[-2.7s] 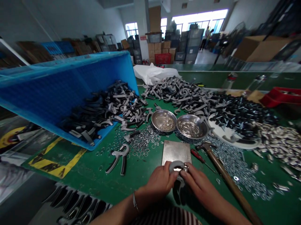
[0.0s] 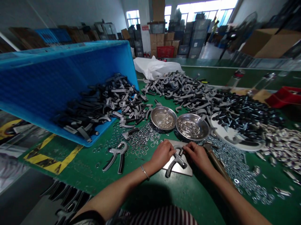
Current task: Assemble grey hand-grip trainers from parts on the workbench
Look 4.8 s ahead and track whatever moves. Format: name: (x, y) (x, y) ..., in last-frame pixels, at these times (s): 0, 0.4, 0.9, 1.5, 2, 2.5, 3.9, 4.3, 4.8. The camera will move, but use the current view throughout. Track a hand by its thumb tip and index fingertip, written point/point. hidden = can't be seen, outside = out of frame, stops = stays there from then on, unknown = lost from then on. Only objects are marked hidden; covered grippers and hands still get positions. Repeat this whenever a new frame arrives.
claw hammer with wooden handle: (220, 169) (220, 169) (221, 163) (194, 166) (237, 168) stops
red-handled screwdriver: (201, 159) (201, 159) (201, 159) (201, 159) (201, 159) (204, 145) (188, 143) (177, 143) (196, 156)
left hand: (175, 150)/(173, 152) (177, 152)/(175, 152) (178, 164)/(178, 156) (177, 163)/(172, 143) (172, 152)/(171, 143) (175, 162)/(173, 151) (175, 161)/(173, 152) (176, 161)/(173, 152) (175, 150)/(173, 141)
right hand: (184, 147)/(186, 152) (188, 151)/(187, 149) (216, 164)/(216, 163) (193, 168)/(192, 168) (217, 154)/(218, 153) (198, 143)/(199, 146) (184, 142)/(185, 145) (175, 144)/(178, 147) (204, 147)/(206, 146)

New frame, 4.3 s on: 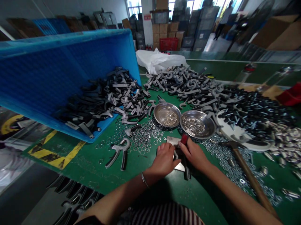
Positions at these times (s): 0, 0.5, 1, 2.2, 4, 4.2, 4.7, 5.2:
claw hammer with wooden handle: (246, 170) (246, 170) (246, 170) (246, 170) (229, 173) (213, 170) (209, 167) (216, 172)
red-handled screwdriver: (182, 143) (203, 158) stops
left hand: (180, 160)/(177, 151) (180, 150)/(177, 140) (173, 119)/(171, 117) (176, 152)/(176, 151) (174, 118)/(173, 118) (175, 118)/(175, 119) (183, 142)/(183, 143) (188, 143)/(189, 145)
right hand: (181, 144)/(183, 147) (211, 147)/(212, 146) (170, 121)/(171, 119) (183, 154)/(182, 155) (229, 191)/(219, 182) (213, 181)/(208, 179) (211, 169)/(206, 180) unknown

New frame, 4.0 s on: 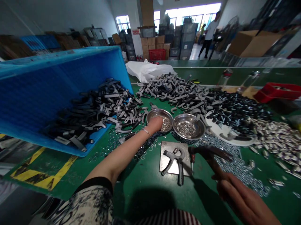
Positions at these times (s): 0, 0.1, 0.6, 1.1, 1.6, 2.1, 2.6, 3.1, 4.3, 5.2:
grey and black hand-grip trainer: (174, 162) (174, 162) (176, 160) (178, 162) (182, 164) (180, 161) (181, 164) (181, 162) (180, 162) (178, 162)
claw hammer with wooden handle: (217, 170) (204, 169) (201, 167) (207, 171) (212, 176) (210, 157) (212, 167) (212, 174) (212, 174) (198, 163)
left hand: (166, 124)/(165, 124) (166, 124)/(167, 124) (176, 145)/(176, 146) (181, 146)/(182, 148) (187, 151)/(185, 150) (175, 160)/(173, 157) (185, 161)/(187, 159) (183, 157)/(182, 157) (178, 165)/(184, 159) (170, 166)/(171, 166)
right hand: (219, 186)/(211, 180) (204, 179)/(200, 179) (203, 169)/(200, 180) unknown

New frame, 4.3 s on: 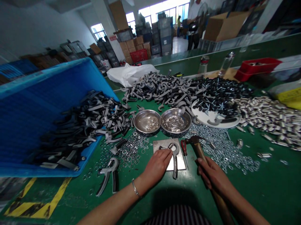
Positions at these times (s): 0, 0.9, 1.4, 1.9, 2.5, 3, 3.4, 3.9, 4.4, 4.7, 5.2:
grey and black hand-grip trainer: (172, 157) (173, 156) (150, 160) (110, 168) (100, 177) stops
claw hammer with wooden handle: (203, 161) (186, 155) hidden hidden (235, 156) stops
steel coil spring: hidden hidden hidden hidden (189, 136) (174, 149) (162, 161) (162, 163) (164, 169) (167, 172) (174, 164)
left hand: (169, 160)/(175, 153) (162, 163)/(164, 163) (136, 171)/(137, 170) (116, 167)/(116, 160) (159, 137)/(160, 138) (139, 140)/(143, 137) (150, 146)/(151, 146) (162, 164)/(163, 160) (162, 168)/(164, 164) (166, 175)/(168, 171) (134, 152)/(138, 148)
right hand: (199, 159)/(199, 166) (188, 157)/(192, 163) unknown

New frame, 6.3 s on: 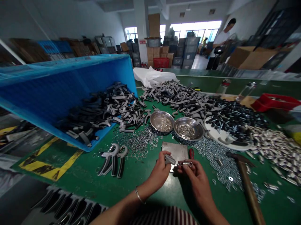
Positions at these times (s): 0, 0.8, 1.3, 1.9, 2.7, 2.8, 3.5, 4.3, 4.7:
grey and black grip handle: (168, 160) (140, 169) (161, 157) (171, 160) (171, 157) (173, 159) (174, 163) (173, 164) (168, 162)
steel coil spring: (185, 164) (139, 154) (159, 147) (167, 151) (164, 143) (165, 144) (170, 149) (173, 157) (166, 153)
adjustment screw with black knob: hidden hidden hidden hidden (218, 126) (203, 137) (187, 164) (180, 170) (177, 169)
left hand: (168, 164)/(169, 154) (142, 156)/(145, 160) (161, 148)/(163, 148) (175, 153)/(176, 156) (170, 142)/(174, 147) (170, 142)/(174, 146) (177, 152)/(179, 157) (178, 162)/(177, 164) (169, 157)/(170, 160)
right hand: (186, 164)/(187, 162) (152, 150)/(151, 153) (169, 152)/(165, 152) (178, 169)/(173, 159) (211, 130)/(212, 126) (204, 137)/(203, 132) (186, 169)/(185, 164) (180, 166)/(180, 191) (173, 173)/(177, 174)

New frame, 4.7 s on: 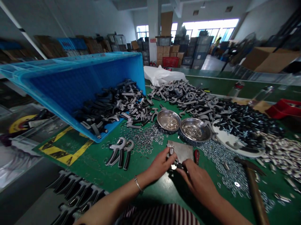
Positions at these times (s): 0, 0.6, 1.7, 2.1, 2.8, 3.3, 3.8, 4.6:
claw hammer with wooden handle: (255, 187) (255, 187) (255, 187) (255, 187) (255, 187) (257, 188) (229, 184) (201, 155)
grey and black grip handle: (173, 160) (173, 167) (175, 166) (176, 171) (178, 156) stops
steel coil spring: (171, 151) (171, 156) (173, 159) (174, 166) (182, 152) stops
adjustment screw with black knob: (182, 167) (180, 171) (184, 169) (185, 174) hidden hidden hidden hidden
left hand: (175, 155)/(175, 158) (177, 161)/(176, 164) (178, 159)/(181, 161) (183, 163)/(184, 166) (192, 145)/(189, 142) (190, 133)/(191, 134) (181, 146)/(180, 147) (181, 163)/(178, 141)
right hand: (178, 170)/(182, 172) (179, 174)/(178, 179) (185, 170)/(183, 179) (189, 167)/(182, 180) (216, 169)/(212, 174) (251, 186)/(252, 183) (233, 186)/(230, 185) (204, 166)/(197, 151)

